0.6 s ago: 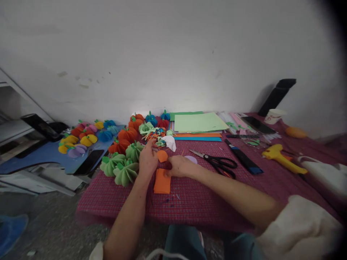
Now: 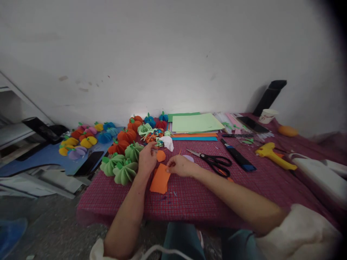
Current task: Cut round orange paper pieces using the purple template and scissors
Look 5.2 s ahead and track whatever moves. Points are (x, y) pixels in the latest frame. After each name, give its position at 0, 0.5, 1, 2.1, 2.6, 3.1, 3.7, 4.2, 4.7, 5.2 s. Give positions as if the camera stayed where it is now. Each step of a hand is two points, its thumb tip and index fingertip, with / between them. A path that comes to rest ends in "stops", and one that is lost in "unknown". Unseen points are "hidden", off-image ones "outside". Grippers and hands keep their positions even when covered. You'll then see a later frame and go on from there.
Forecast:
folded orange paper piece: (161, 178) (170, 157) (181, 156) (191, 148) (208, 152) (211, 152) (214, 158) (217, 160) stops
purple semicircle template: (192, 171) (192, 171) (194, 170) (199, 168) (213, 151) (216, 155) (219, 161) stops
left hand: (153, 151)/(157, 143) (169, 154)/(169, 156) (178, 156)/(177, 155) (190, 148)/(187, 147) (209, 153)/(208, 157) unknown
right hand: (167, 171)/(167, 170) (180, 151)/(180, 154) (195, 173)/(196, 167) (208, 172)/(203, 173) (214, 159)/(211, 160) (217, 160)/(214, 154) (219, 156)/(219, 155) stops

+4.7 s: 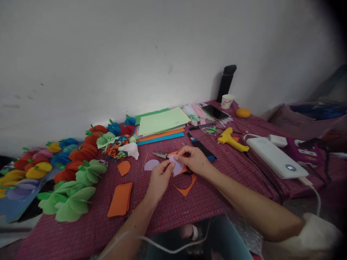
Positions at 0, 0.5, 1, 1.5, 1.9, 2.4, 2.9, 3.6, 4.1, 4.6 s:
folded orange paper piece: (176, 162) (176, 162) (177, 162) (178, 162) (176, 163) (165, 154) (169, 155) (165, 154) stops
purple semicircle template: (177, 164) (176, 164) (176, 164) (176, 164) (174, 166) (164, 156) (168, 158) (165, 157) stops
left hand: (175, 164)/(179, 158) (175, 164)/(178, 159) (173, 163)/(178, 162) (177, 165)/(179, 164) (177, 167)/(177, 166) (167, 158)/(166, 158) (167, 159)/(167, 157) (165, 157)/(166, 156) stops
right hand: (175, 158)/(178, 159) (176, 157)/(178, 159) (175, 157)/(178, 157) (176, 159)/(178, 147) (175, 160)/(176, 148) (167, 168)/(170, 168) (171, 169)/(170, 170) (169, 166)/(169, 165) (171, 164)/(173, 168) (175, 156)/(175, 162)

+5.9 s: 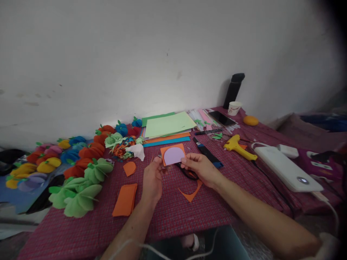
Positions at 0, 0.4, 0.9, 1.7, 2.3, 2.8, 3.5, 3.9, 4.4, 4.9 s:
folded orange paper piece: (173, 154) (172, 156) (172, 155) (175, 158) (167, 159) (168, 160) (170, 161) (169, 161) (172, 160) (172, 160)
purple semicircle template: (174, 156) (174, 158) (173, 157) (176, 160) (169, 162) (170, 163) stops
left hand: (159, 157)/(167, 159) (165, 160)/(170, 166) (162, 161)/(168, 169) (168, 161)/(173, 168) (171, 161)/(171, 159) (171, 161)/(171, 159) (158, 155)/(166, 157) (172, 161)/(173, 161) (163, 156)/(171, 158) (162, 156)/(170, 160)
right hand: (182, 159)/(183, 165) (180, 161)/(181, 167) (180, 160)/(181, 166) (181, 160)/(184, 166) (176, 173)/(177, 172) (178, 168)/(179, 171) (178, 166)/(181, 172) (178, 168)/(181, 172) (179, 165)/(182, 170) (179, 165)/(183, 170)

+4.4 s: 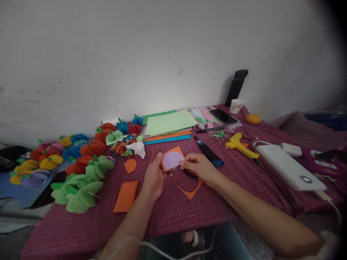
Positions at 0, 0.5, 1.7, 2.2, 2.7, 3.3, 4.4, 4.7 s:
folded orange paper piece: (172, 157) (173, 158) (169, 159) (171, 161) (165, 159) (159, 156) (148, 154) (148, 155)
purple semicircle template: (173, 160) (173, 161) (171, 162) (173, 166) (168, 162) (161, 160) (150, 157) (151, 158)
black-handled scissors: (187, 169) (187, 169) (187, 169) (187, 169) (187, 169) (182, 164) (167, 176) (164, 175)
left hand: (164, 154)/(172, 156) (163, 154)/(171, 157) (175, 161)/(175, 159) (178, 163)/(177, 161) (171, 159)/(170, 159) (164, 156)/(161, 155) (152, 154)/(149, 153) (152, 155)/(150, 153)
right hand: (180, 162)/(183, 168) (180, 163)/(183, 168) (179, 162)/(181, 168) (179, 163)/(183, 169) (183, 158)/(184, 163) (188, 169)/(184, 160) (174, 182)/(173, 178) (171, 182)/(170, 175)

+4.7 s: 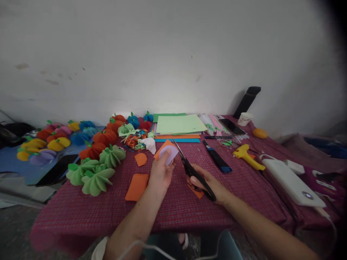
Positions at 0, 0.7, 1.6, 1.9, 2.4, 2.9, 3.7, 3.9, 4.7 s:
folded orange paper piece: (166, 151) (166, 151) (169, 152) (171, 153) (177, 156) (178, 157) (180, 158) (181, 159) (185, 163)
purple semicircle template: (169, 154) (169, 154) (172, 155) (173, 156) (180, 159) (180, 160) (182, 161) (183, 162) (187, 167)
black-handled scissors: (190, 170) (190, 170) (198, 171) (200, 172) (206, 173) (206, 174) (211, 174) (212, 174) (219, 176)
left hand: (171, 151)/(168, 149) (171, 151)/(168, 150) (174, 152)/(171, 151) (177, 153)/(173, 152) (183, 157)/(180, 155) (184, 158)/(182, 156) (187, 160)/(185, 157) (188, 160)/(185, 158) (193, 165)/(192, 162)
right hand: (190, 178)/(186, 172) (190, 179)/(185, 170) (197, 181)/(188, 171) (201, 183)/(192, 173) (206, 183)/(196, 173) (205, 183)/(196, 173) (212, 185)/(200, 174) (214, 186)/(201, 173) (223, 188)/(213, 184)

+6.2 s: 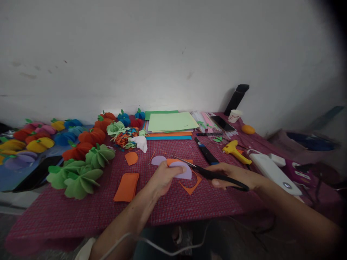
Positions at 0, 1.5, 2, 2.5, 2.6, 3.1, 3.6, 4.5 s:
folded orange paper piece: (179, 168) (182, 171) (185, 174) (185, 174) (185, 174) (185, 173) (184, 173) (186, 175)
purple semicircle template: (181, 170) (184, 173) (186, 177) (186, 177) (186, 177) (186, 177) (186, 178) (188, 179)
black-handled scissors: (208, 174) (213, 170) (219, 170) (219, 170) (219, 169) (223, 154) (189, 162) (187, 162)
left hand: (187, 169)/(187, 167) (189, 174)/(192, 169) (191, 179)/(195, 171) (191, 179)/(193, 173) (191, 179)/(193, 174) (190, 179)/(191, 175) (190, 179)/(191, 179) (193, 180)/(191, 179)
right hand: (213, 185)/(201, 180) (221, 184)/(202, 172) (225, 181)/(206, 174) (227, 183)/(208, 172) (232, 187)/(209, 174) (220, 171)/(214, 156) (189, 175)/(188, 164) (187, 176)/(184, 164)

